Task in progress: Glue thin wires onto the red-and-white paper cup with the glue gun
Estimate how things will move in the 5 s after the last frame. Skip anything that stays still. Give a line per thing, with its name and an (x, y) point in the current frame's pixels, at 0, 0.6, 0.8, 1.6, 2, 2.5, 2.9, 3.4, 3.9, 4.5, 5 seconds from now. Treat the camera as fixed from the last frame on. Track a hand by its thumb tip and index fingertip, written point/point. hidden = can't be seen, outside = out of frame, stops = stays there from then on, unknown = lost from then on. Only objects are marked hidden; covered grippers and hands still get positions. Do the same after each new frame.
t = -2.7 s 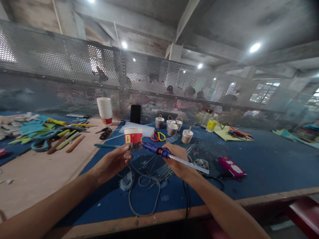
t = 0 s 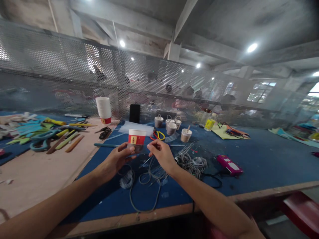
blue hot glue gun: hidden hidden hidden hidden hidden hidden (168, 151) (168, 151) (168, 151) (164, 148) (166, 131)
right hand: (147, 145)/(149, 148) (148, 145)/(150, 148) (148, 145)/(150, 148) (148, 147)/(150, 149) (147, 147)/(149, 150) (147, 146)/(148, 149) (145, 148)/(147, 150) (146, 147)/(146, 150) (138, 160)/(138, 159) (165, 150)/(171, 154) (168, 136)/(168, 140)

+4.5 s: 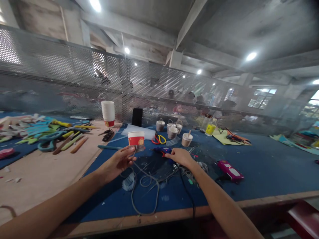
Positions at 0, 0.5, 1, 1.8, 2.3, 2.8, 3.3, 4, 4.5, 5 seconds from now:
blue hot glue gun: (165, 151) (168, 135) (165, 142) (157, 154) stops
right hand: (166, 154)/(172, 158) (169, 139)/(169, 144) (160, 150)/(161, 151) (155, 160)/(158, 158) (156, 161)/(158, 159) (157, 160)/(160, 160) (157, 160)/(160, 159) (159, 159)/(161, 159) stops

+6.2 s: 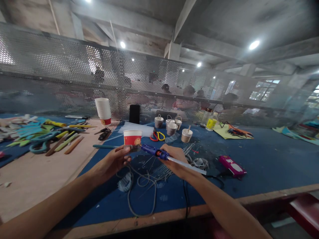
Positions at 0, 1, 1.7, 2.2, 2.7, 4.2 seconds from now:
blue hot glue gun: (157, 152) (157, 153) (157, 153) (157, 152) (167, 135) (164, 145)
right hand: (159, 157)/(161, 156) (159, 157)/(161, 156) (159, 158)/(160, 156) (160, 157)/(162, 156) (163, 142)/(166, 147) (162, 148)/(173, 154)

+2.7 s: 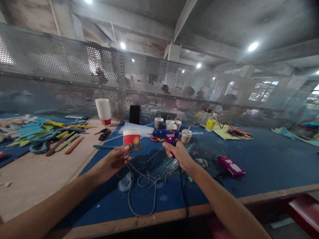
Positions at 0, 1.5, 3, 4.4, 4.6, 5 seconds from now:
red-and-white paper cup: (132, 139) (133, 141) (135, 143) (137, 145) stops
blue hot glue gun: (167, 135) (165, 146) hidden hidden hidden hidden
left hand: (131, 148)/(134, 146) (133, 149)/(135, 147) (135, 150)/(138, 146) (135, 153)/(141, 149) stops
right hand: (163, 143)/(166, 148) (162, 149)/(173, 155) (147, 147)/(146, 153) (147, 150)/(148, 156) stops

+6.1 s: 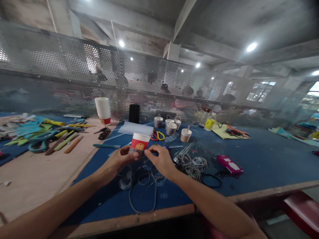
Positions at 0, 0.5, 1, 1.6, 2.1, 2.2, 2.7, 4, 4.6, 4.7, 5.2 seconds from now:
red-and-white paper cup: (139, 145) (139, 144) (133, 139) (132, 138) (133, 138) (133, 138) (134, 138) (136, 140) stops
blue hot glue gun: hidden hidden (165, 152) (159, 150) (163, 139) (163, 135) (166, 135) (155, 153) stops
long gray cord: (156, 189) (156, 190) (155, 189) (147, 194) stops
left hand: (140, 153)/(141, 149) (138, 152)/(141, 149) (133, 146)/(138, 145) (131, 147)/(133, 147) (130, 146)/(135, 145) (129, 146)/(134, 145) (131, 146)/(135, 147) (135, 149)/(135, 151) stops
right hand: (145, 150)/(146, 155) (146, 149)/(145, 154) (140, 158)/(141, 160) (161, 151)/(167, 150) (164, 144)/(167, 147) (165, 139)/(166, 143) (162, 143)/(160, 145) (152, 159)/(159, 159) stops

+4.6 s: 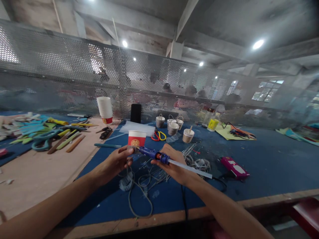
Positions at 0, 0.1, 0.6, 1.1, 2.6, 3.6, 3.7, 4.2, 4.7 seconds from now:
left hand: (136, 150)/(136, 152) (136, 150)/(135, 152) (135, 150)/(135, 152) (134, 149)/(135, 151) (133, 150)/(136, 149) (130, 149)/(129, 150) stops

